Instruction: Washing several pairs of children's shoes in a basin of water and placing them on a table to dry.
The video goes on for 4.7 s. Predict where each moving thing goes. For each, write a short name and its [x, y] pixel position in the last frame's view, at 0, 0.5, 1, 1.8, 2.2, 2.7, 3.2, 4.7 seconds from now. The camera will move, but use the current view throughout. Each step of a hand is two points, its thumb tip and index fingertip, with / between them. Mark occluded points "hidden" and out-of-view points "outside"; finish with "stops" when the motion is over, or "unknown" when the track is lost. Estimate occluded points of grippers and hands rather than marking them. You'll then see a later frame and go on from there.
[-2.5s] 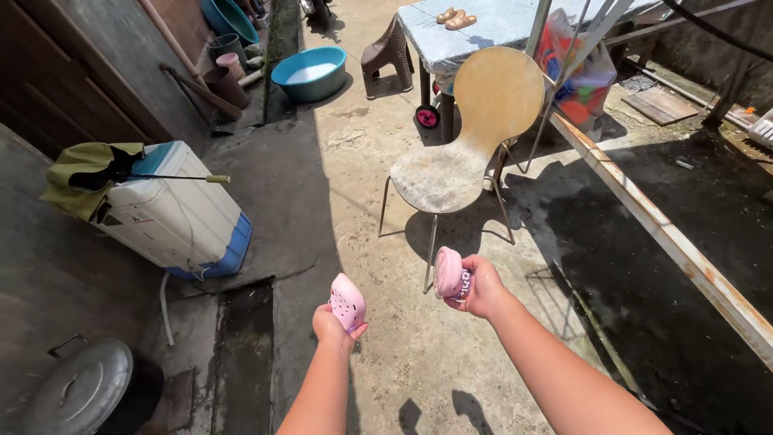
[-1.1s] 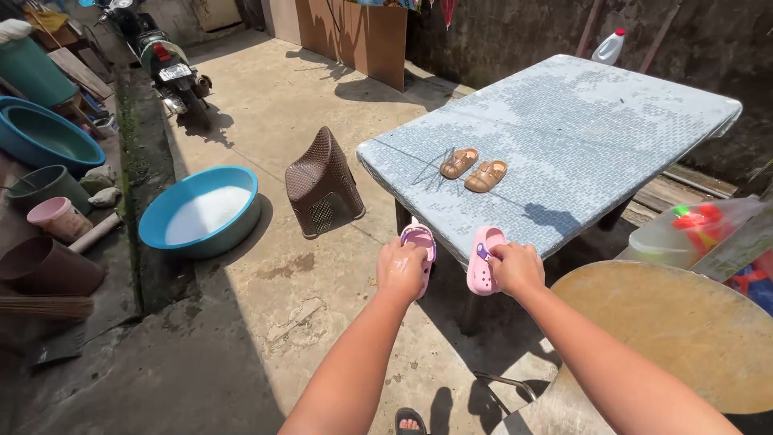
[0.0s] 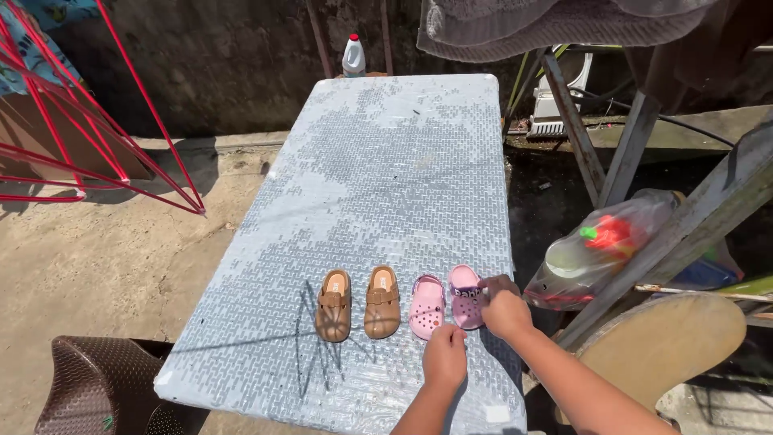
pink clog with lettered purple strap: [466, 297] [449, 292] hidden hidden hidden hidden hidden hidden
left hand: [457, 334]/[462, 337] [637, 393]/[646, 399] outside outside outside outside outside outside
right hand: [487, 301]/[485, 289] [715, 406]/[709, 411] outside unknown

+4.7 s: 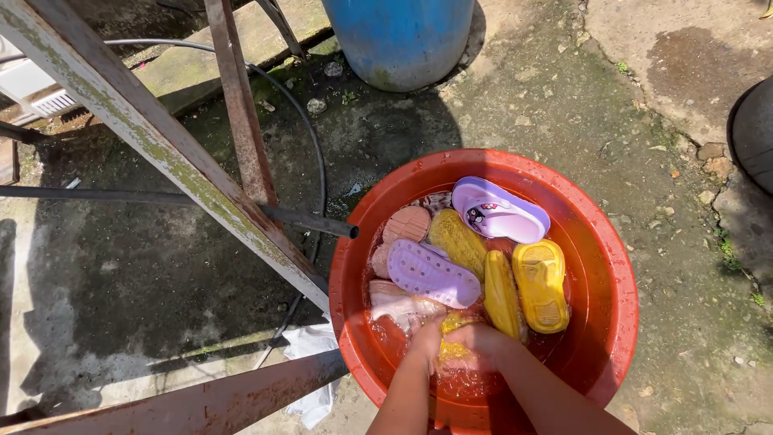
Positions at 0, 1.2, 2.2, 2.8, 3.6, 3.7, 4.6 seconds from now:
yellow clog with orange strap: [454, 338] [427, 302] [392, 276] [402, 293] [407, 297] stops
yellow clog with orange strap: [541, 285] [532, 260] [478, 329] [438, 340] [451, 335] [451, 331] [484, 317]
left hand: [440, 321]/[445, 313] [434, 303]/[394, 293] [376, 286]/[362, 297] [390, 297]/[373, 309] [394, 303]/[383, 310] [395, 305]/[383, 311] [383, 314]/[383, 312]
right hand: [448, 345]/[443, 348] [508, 277]/[570, 257] [485, 333]/[493, 317] [444, 327]/[456, 335] [462, 329]/[479, 321] [467, 325]/[485, 315] [476, 291]/[477, 307]

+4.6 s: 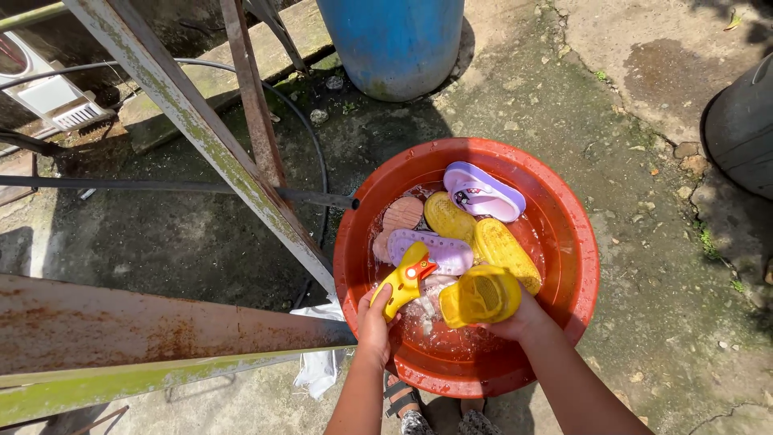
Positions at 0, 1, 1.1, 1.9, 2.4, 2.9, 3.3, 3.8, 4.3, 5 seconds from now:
yellow clog with orange strap: [403, 279] [408, 279] [407, 276] [380, 249] [386, 279] [273, 390] outside outside outside outside
yellow clog with orange strap: [479, 297] [474, 314] [479, 305] [480, 244] [465, 261] [363, 267] outside outside outside outside
left hand: [383, 288]/[384, 288] [386, 287]/[390, 286] [387, 285]/[391, 283] [361, 256]/[364, 266] [402, 291]/[367, 284] [276, 404]/[288, 411] outside outside outside outside
right hand: [470, 268]/[471, 284] [469, 305]/[480, 289] [472, 301]/[482, 305] [490, 231]/[475, 235] [468, 237]/[459, 245] [367, 242]/[355, 244] outside outside outside outside

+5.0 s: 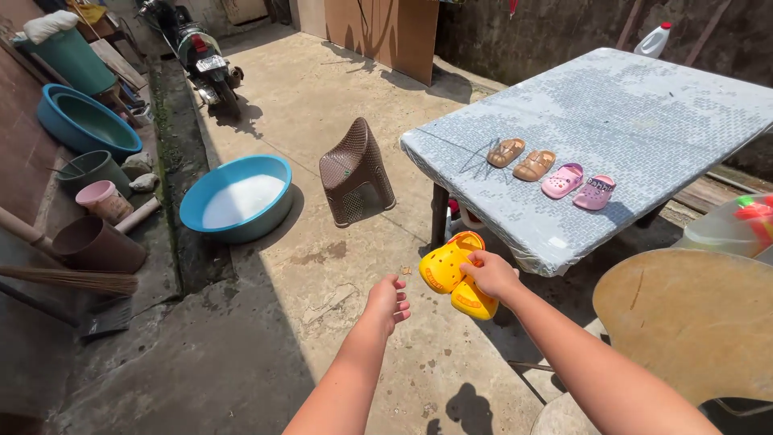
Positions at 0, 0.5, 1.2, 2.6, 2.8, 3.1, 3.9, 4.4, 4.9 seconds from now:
yellow clog with orange strap: [449, 262] [450, 180] [468, 163] hidden hidden hidden hidden hidden hidden
yellow clog with orange strap: [477, 294] [468, 205] [484, 179] hidden hidden hidden hidden hidden hidden
left hand: [394, 275]/[402, 284] [418, 201]/[424, 207] [431, 200]/[437, 207] outside unknown
right hand: [464, 265]/[465, 265] [462, 186]/[464, 187] [487, 183]/[491, 178] unknown

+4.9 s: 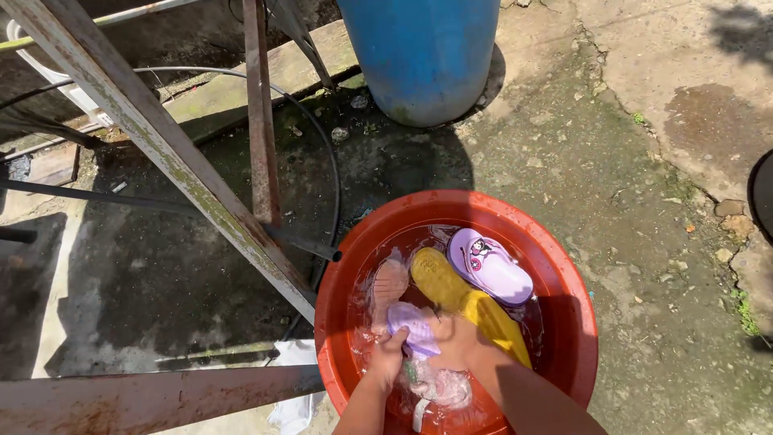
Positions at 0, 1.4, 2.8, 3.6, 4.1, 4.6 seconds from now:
purple child's sandal: [413, 330] [437, 335] [391, 256] [362, 255] [371, 254] [368, 244]
purple child's sandal: [489, 266] [465, 250] [438, 226] [422, 234] [433, 233] [433, 224]
yellow slide with bear decoration: [438, 279] [438, 279] [438, 279] [438, 279] [438, 279] [456, 240]
yellow slide with bear decoration: [498, 329] [498, 329] [498, 329] [455, 311] [496, 324] [499, 308]
left hand: [403, 329]/[406, 333] [418, 321]/[410, 315] [398, 266]/[385, 236] [381, 296]/[387, 287] [341, 324]/[350, 317] [329, 324]/[339, 321]
right hand: [432, 363]/[443, 331] [448, 271]/[476, 272] [451, 244]/[436, 240] [456, 331]/[473, 315] [464, 329]/[484, 317] [455, 242]/[457, 250]

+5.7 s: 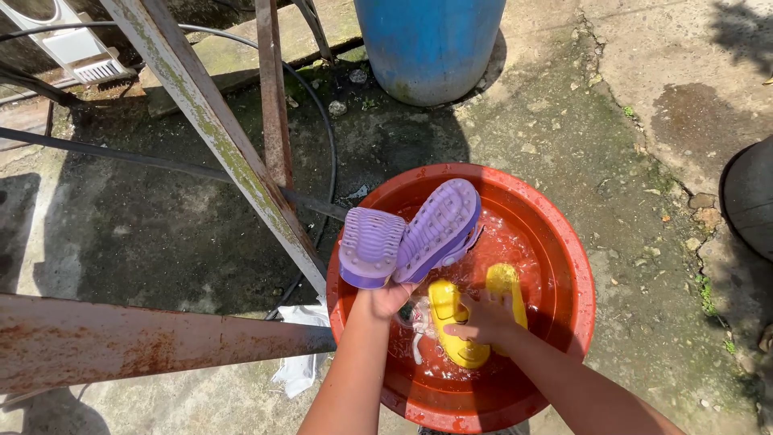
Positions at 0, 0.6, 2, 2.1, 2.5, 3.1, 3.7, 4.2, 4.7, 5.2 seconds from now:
purple child's sandal: [371, 248] [360, 244] outside outside outside outside outside outside outside outside
purple child's sandal: [437, 230] [428, 223] outside outside outside outside outside outside outside outside
yellow slide with bear decoration: [457, 323] [477, 309] outside outside outside outside outside outside outside outside
yellow slide with bear decoration: [506, 302] [523, 301] outside outside outside outside outside outside outside outside
left hand: [386, 242]/[399, 240] [371, 236]/[388, 239] outside outside outside outside outside outside outside outside
right hand: [441, 329]/[463, 302] [462, 273]/[484, 280] outside outside outside outside outside outside outside outside

